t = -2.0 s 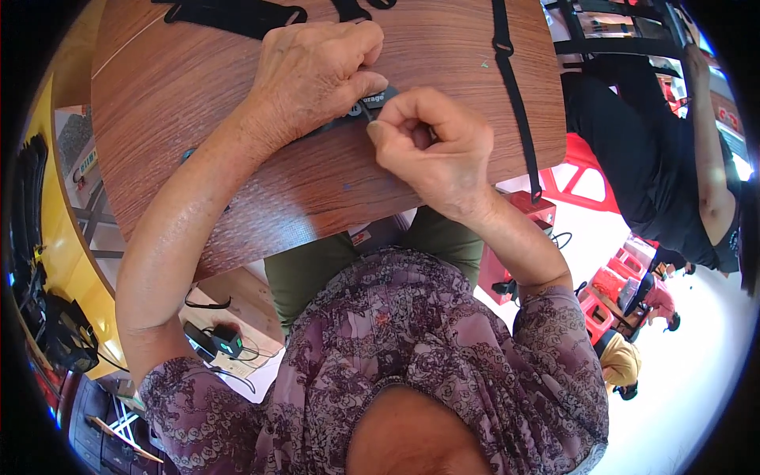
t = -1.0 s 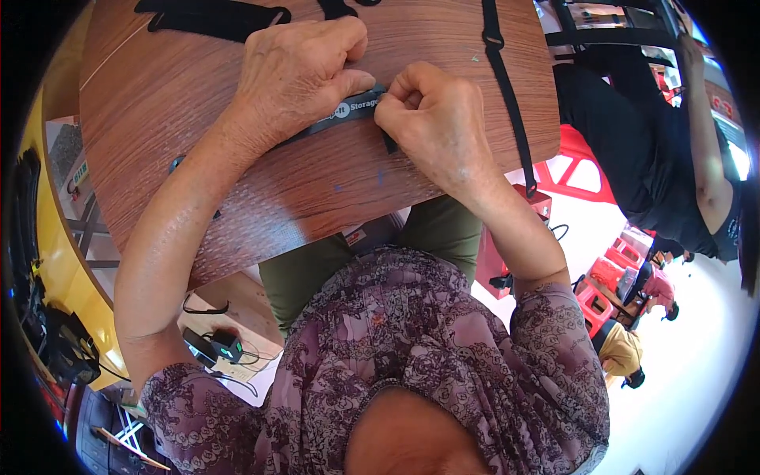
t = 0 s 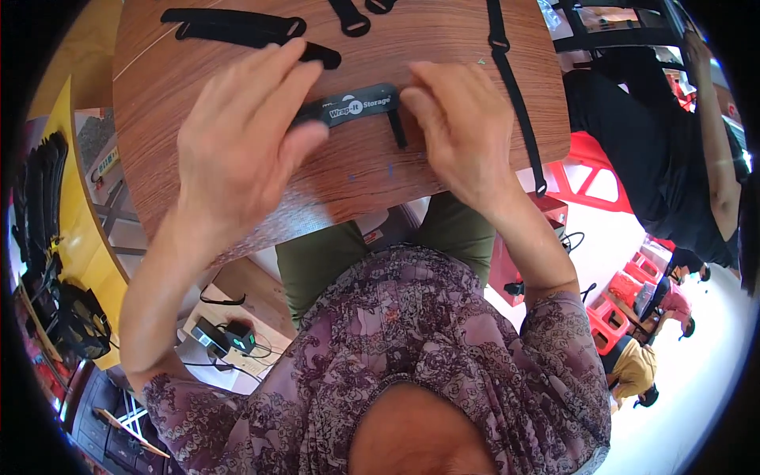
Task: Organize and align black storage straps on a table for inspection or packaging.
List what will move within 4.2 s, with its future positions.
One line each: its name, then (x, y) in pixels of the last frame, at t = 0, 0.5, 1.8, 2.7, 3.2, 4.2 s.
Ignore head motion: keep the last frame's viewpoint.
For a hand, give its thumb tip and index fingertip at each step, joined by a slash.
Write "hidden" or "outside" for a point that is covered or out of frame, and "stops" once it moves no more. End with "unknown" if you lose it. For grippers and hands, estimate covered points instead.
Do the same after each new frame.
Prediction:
gray-and-black Wrap-It strap: (234, 18) (234, 18) (234, 18) (277, 19) (297, 15) outside
gray-and-black Wrap-It strap: (256, 39) (256, 39) (256, 39) (267, 16) (265, 11) (195, 22)
left hand: (325, 130)/(313, 65) (313, 204)/(281, 115) (177, 102)/(172, 81) (174, 46)/(183, 28) (170, 47)/(172, 21) (192, 80)/(190, 91)
right hand: (399, 104)/(415, 84) (373, 174)/(382, 90) (320, 66)/(333, 53) (344, 3)/(347, 22) outside/(332, 2) outside

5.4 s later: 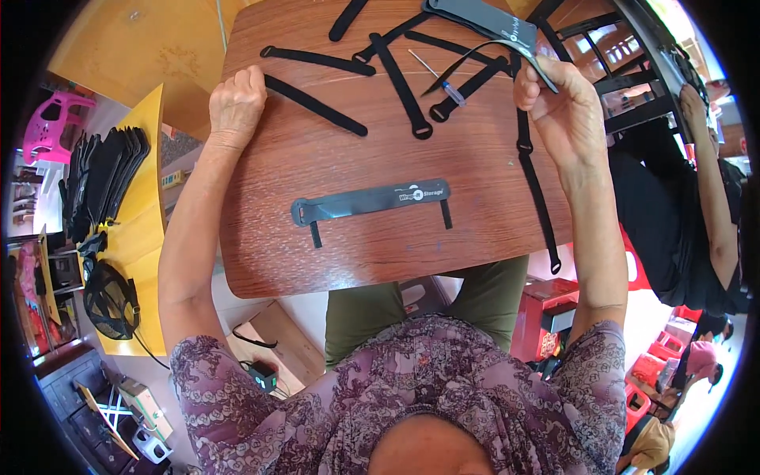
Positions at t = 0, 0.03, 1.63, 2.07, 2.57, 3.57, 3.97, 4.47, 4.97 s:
gray-and-black Wrap-It strap: (495, 44) (495, 44) (381, 247) (375, 230) (371, 217) (370, 211) (375, 209) (367, 210) (363, 209)
left hand: (253, 81)/(253, 74) (252, 82)/(252, 75) (300, 243)/(298, 241) (304, 236)/(302, 231) (293, 225)/(293, 217) (299, 218)/(300, 221) stops
right hand: (550, 63)/(534, 62) (547, 62)/(530, 63) (459, 232)/(452, 230) (458, 210)/(452, 207) (450, 198)/(447, 196) (453, 192)/(450, 190) (448, 193)/(446, 196) (452, 195)/(451, 193) (454, 192)/(453, 190)

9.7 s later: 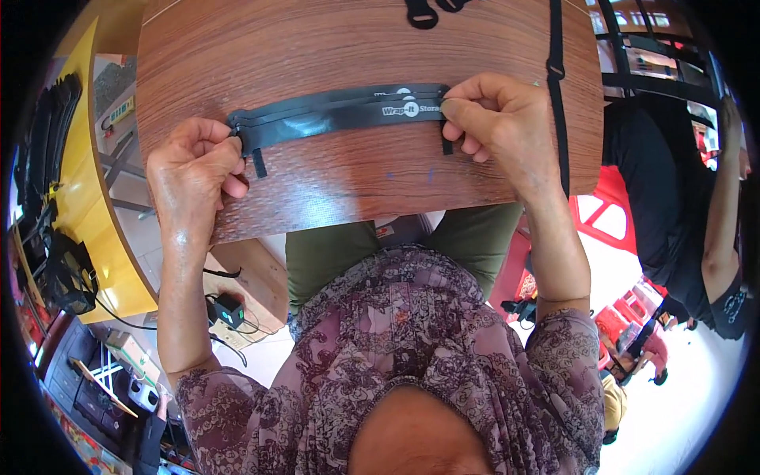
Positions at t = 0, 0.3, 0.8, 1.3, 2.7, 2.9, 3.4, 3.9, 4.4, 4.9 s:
left hand: (233, 140)/(231, 138) (233, 140)/(230, 137) (235, 139)/(223, 123) (233, 139)/(223, 124) (233, 141)/(223, 123) (234, 140)/(224, 123) (229, 140)/(221, 127) (313, 192)/(264, 121) (335, 202)/(296, 116) (300, 172)/(279, 99)
right hand: (453, 103)/(452, 108) (453, 104)/(450, 112) (451, 105)/(448, 112) (453, 105)/(453, 111) (458, 106)/(459, 115) (458, 105)/(463, 116) (461, 105)/(469, 120) (423, 142)/(433, 99) (394, 173)/(413, 90) (464, 54)/(468, 30)

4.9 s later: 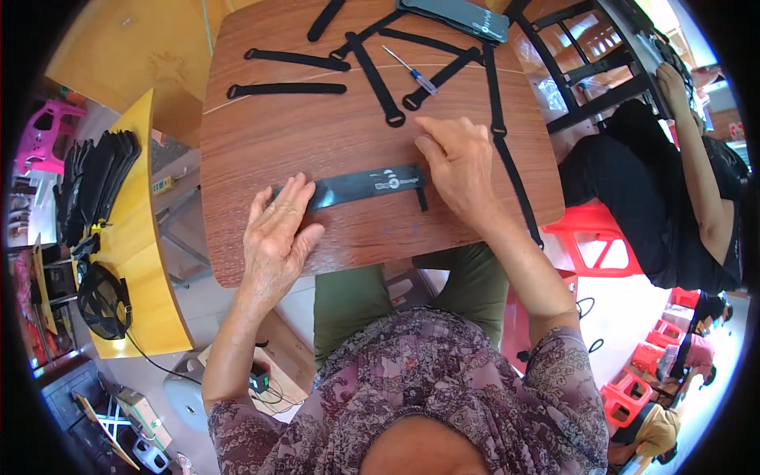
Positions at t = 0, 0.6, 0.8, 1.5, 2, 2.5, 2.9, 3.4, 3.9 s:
gray-and-black Wrap-It strap: (287, 89) (292, 93) (284, 81) (283, 131) (286, 135) (236, 135) (275, 162) (323, 216) (348, 240)
left hand: (324, 231)/(309, 182) (235, 101)/(239, 82) (228, 94)/(228, 86) (223, 156)/(231, 138) (225, 164)/(232, 144) (164, 176)/(167, 167) (188, 183)/(188, 172) (247, 239)/(236, 217) (277, 244)/(276, 237)
right hand: (421, 141)/(420, 124) (408, 141)/(406, 131) (408, 141)/(406, 133) (385, 124)/(377, 139) (355, 84)/(339, 80) (357, 80)/(342, 75) (333, 119)/(336, 151) (399, 197)/(395, 193) (420, 219)/(410, 216)

